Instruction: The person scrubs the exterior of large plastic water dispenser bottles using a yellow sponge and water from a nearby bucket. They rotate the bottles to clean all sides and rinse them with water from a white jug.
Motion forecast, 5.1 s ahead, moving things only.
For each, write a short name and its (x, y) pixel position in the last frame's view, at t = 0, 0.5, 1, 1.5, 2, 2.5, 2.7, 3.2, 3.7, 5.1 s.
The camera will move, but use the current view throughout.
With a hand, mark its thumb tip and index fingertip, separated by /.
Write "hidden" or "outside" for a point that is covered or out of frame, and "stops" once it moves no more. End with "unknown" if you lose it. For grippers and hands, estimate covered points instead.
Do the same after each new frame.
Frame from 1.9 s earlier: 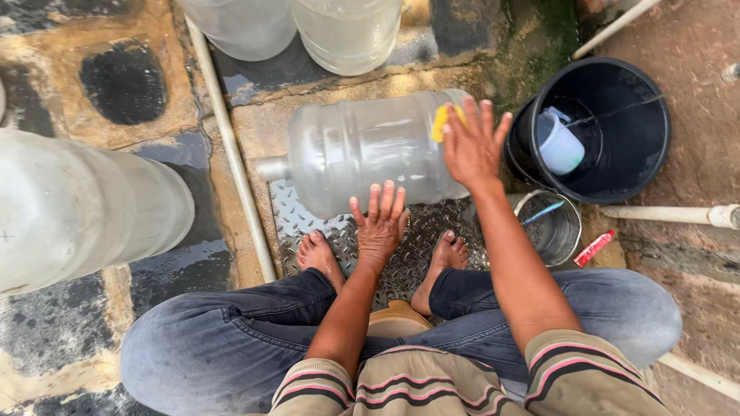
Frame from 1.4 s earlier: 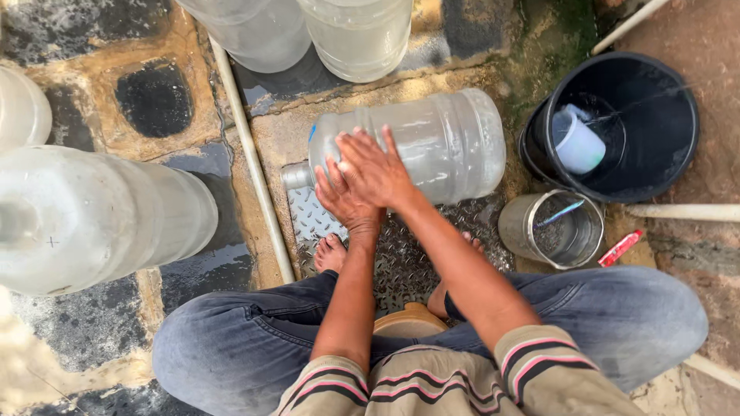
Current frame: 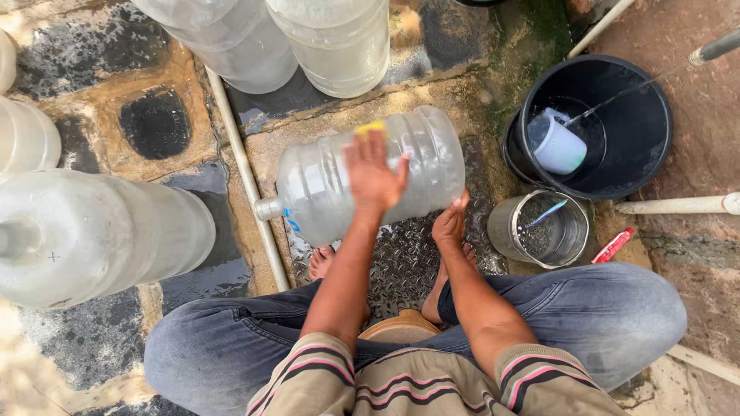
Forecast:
large clear plastic water bottle: (368, 173) (372, 187) (374, 187) (382, 177) (390, 174) (365, 172) (377, 168) (366, 179) (366, 185) (382, 143)
yellow sponge: (370, 132) (314, 161) (382, 154) (332, 169) (436, 181) (407, 142) (437, 148) (434, 150) (312, 159) (329, 234)
left hand: (408, 153)/(375, 126) (356, 173)/(326, 156) (405, 185)/(381, 153) (360, 193)/(335, 168) (443, 212)/(442, 187) (438, 175)/(422, 146) (464, 189)/(454, 155) (476, 188)/(450, 149) (341, 174)/(317, 155) (333, 232)/(321, 229)
right hand: (460, 201)/(463, 186) (440, 174)/(459, 167) (442, 214)/(469, 204) (447, 219)/(469, 209) (459, 156)/(488, 154) (441, 194)/(464, 187) (438, 200)/(472, 195) (429, 214)/(460, 202) (448, 188)/(465, 180) (443, 151)/(467, 128)

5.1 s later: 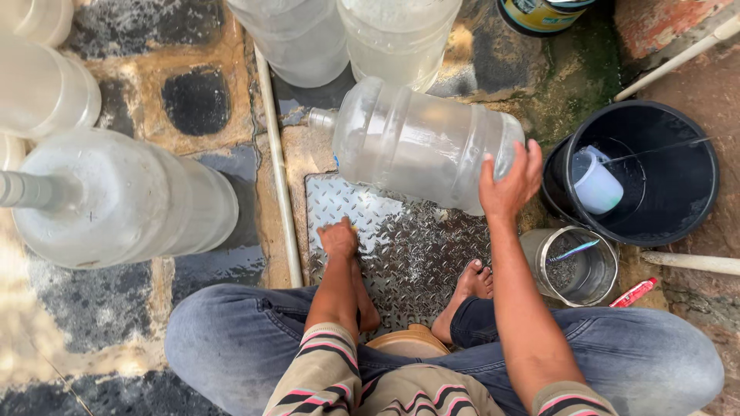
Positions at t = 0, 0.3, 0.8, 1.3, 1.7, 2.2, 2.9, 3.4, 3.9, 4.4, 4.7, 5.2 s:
large clear plastic water bottle: (425, 146) (435, 138) (427, 158) (428, 163) (424, 157) (426, 153) (424, 150) (432, 165) (429, 171) (439, 171) stops
yellow sponge: (353, 230) (359, 104) (404, 142) (445, 140) (480, 138) (441, 143) (388, 149) (440, 144) (494, 139) (491, 134) (489, 131) (476, 145)
left hand: (357, 229)/(345, 224) (372, 124)/(366, 125) (395, 149)/(384, 124) (394, 161)/(385, 135) (405, 189)/(394, 162) (396, 156)/(377, 135) (390, 171)/(374, 144) (401, 195)/(390, 171) (405, 202)/(388, 184) (391, 178)/(376, 153) (393, 183)/(383, 161) (405, 173)/(393, 144)
right hand: (487, 162)/(516, 142) (480, 145)/(499, 123) (404, 157)/(410, 129) (397, 164)/(400, 136) (470, 150)/(486, 123) (424, 171)/(444, 137) (395, 163)/(394, 137) (395, 176)/(409, 139) (476, 149)/(503, 125) (382, 179)/(387, 149) (473, 142)/(490, 122) (460, 150)/(482, 134)

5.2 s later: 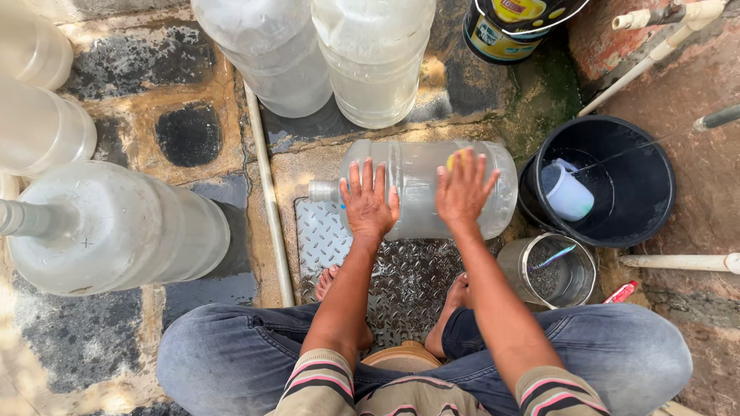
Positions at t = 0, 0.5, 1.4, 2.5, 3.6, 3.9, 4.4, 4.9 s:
large clear plastic water bottle: (425, 190) (420, 181) (432, 186) (406, 170) (406, 174) (404, 174) (407, 180) (408, 186)
yellow sponge: (456, 161) (487, 145) (403, 172) (396, 159) (477, 175) (476, 176) (455, 159) (467, 177)
left hand: (393, 191)/(379, 165) (397, 207)/(379, 184) (383, 200)/(366, 181) (358, 176)/(335, 158) (365, 195)/(341, 178) (365, 195)/(341, 178) (368, 208)/(342, 191) (404, 204)/(376, 189)
right hand: (441, 167)/(460, 150) (470, 153)/(486, 134) (390, 184)/(400, 152) (384, 189)/(391, 156) (480, 175)/(479, 166) (482, 175)/(481, 168) (450, 169)/(456, 156) (458, 184)/(464, 172)

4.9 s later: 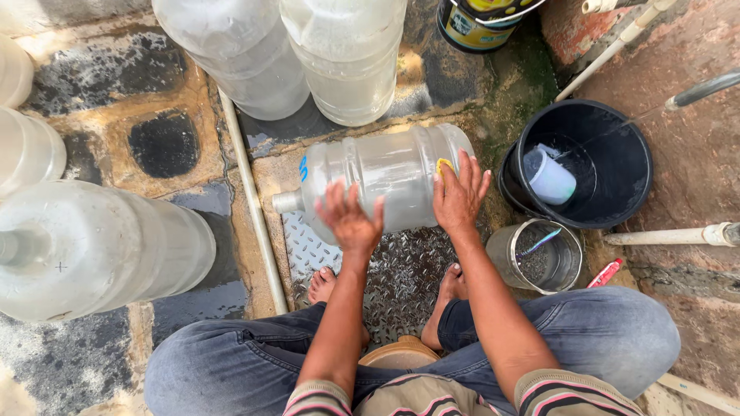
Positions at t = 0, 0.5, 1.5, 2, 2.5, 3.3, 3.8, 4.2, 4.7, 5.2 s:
large clear plastic water bottle: (386, 180) (389, 199) (388, 183) (384, 166) (407, 174) (407, 169) (406, 169) (408, 172) (408, 181) (409, 166)
yellow sponge: (445, 169) (444, 164) (442, 154) (392, 161) (371, 172) (354, 139) (363, 168) (371, 185) (363, 174) (363, 174)
left hand: (382, 199)/(353, 184) (423, 244)/(411, 220) (402, 217)/(372, 179) (392, 218)/(359, 187) (359, 194)/(329, 170) (367, 208)/(329, 192) (367, 212)/(332, 195) (368, 212)/(333, 193) (372, 226)/(334, 213) (351, 213)/(327, 202)
right hand: (436, 176)/(442, 163) (425, 139)/(430, 143) (428, 167)/(450, 144) (381, 182)/(394, 148) (360, 211)/(364, 177) (345, 147)/(346, 140) (357, 185)/(355, 169) (364, 202)/(360, 185) (359, 187)/(357, 171) (361, 183)/(357, 176)

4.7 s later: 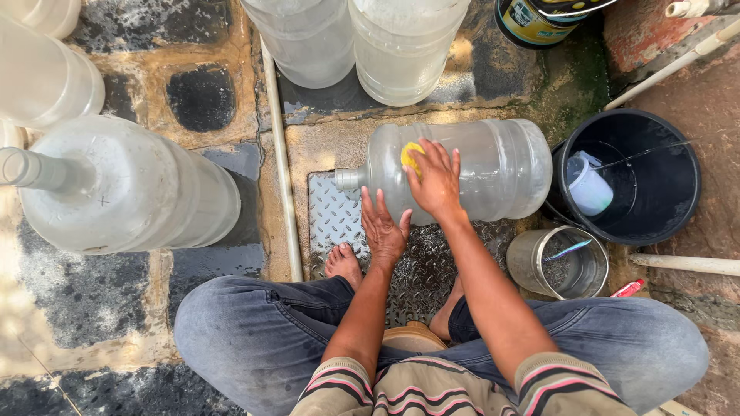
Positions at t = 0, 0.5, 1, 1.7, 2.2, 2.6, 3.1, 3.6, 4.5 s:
large clear plastic water bottle: (457, 171) (461, 156) (455, 165) (448, 197) (443, 191) (449, 195) (438, 197) (442, 193) (452, 184)
yellow sponge: (412, 157) (413, 157) (430, 113) (412, 138) (410, 155) (422, 174) (425, 155) (415, 182) (444, 158)
left hand: (410, 210)/(377, 191) (392, 195)/(371, 179) (398, 164)/(379, 144) (384, 192)/(368, 175) (379, 200)/(363, 186) (379, 211)/(363, 198) (424, 202)/(392, 177) (425, 202)/(392, 180) (446, 178)/(436, 169)
right hand: (406, 170)/(406, 153) (410, 166)/(407, 158) (438, 109)/(437, 102) (420, 135)/(417, 125) (419, 148)/(414, 137) (429, 171)/(431, 163) (431, 150)/(426, 144) (420, 172)/(418, 167) (566, 170)/(594, 166)

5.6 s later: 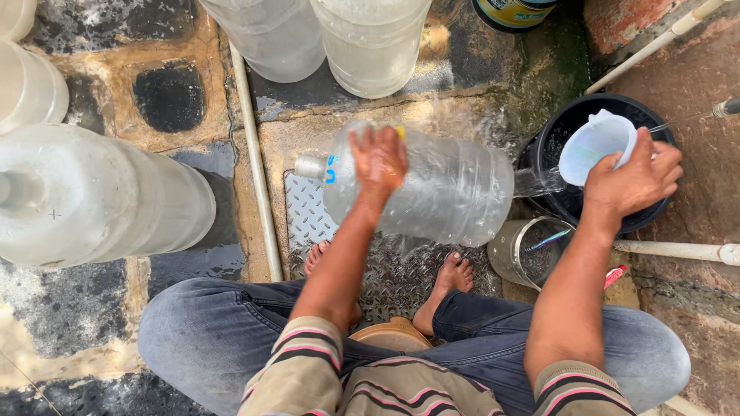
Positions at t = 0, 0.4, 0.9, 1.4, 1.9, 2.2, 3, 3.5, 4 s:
large clear plastic water bottle: (416, 185) (414, 185) (399, 178) (393, 170) (390, 179) (379, 186) (410, 168) (418, 170) (419, 177)
yellow sponge: (398, 135) (415, 135) (341, 128) (433, 143) (442, 160) (429, 177) (487, 149) (406, 157) (377, 158)
white plastic jug: (598, 149) (584, 164) stops
left hand: (400, 147)/(391, 139) (436, 163)/(416, 134) (374, 145)/(344, 127) (449, 174)/(421, 133) (436, 187)/(431, 159) (408, 193)/(386, 154) (402, 191)/(384, 165) (363, 172)/(350, 148) (364, 186)/(353, 164)
right hand: (619, 161)/(640, 140) (487, 165)/(510, 176) (470, 175)/(485, 174) (460, 207)/(481, 196) (456, 213)/(487, 199) (422, 172)/(431, 145) (475, 158)/(496, 130) (406, 167)/(410, 140) (374, 168)/(390, 142)

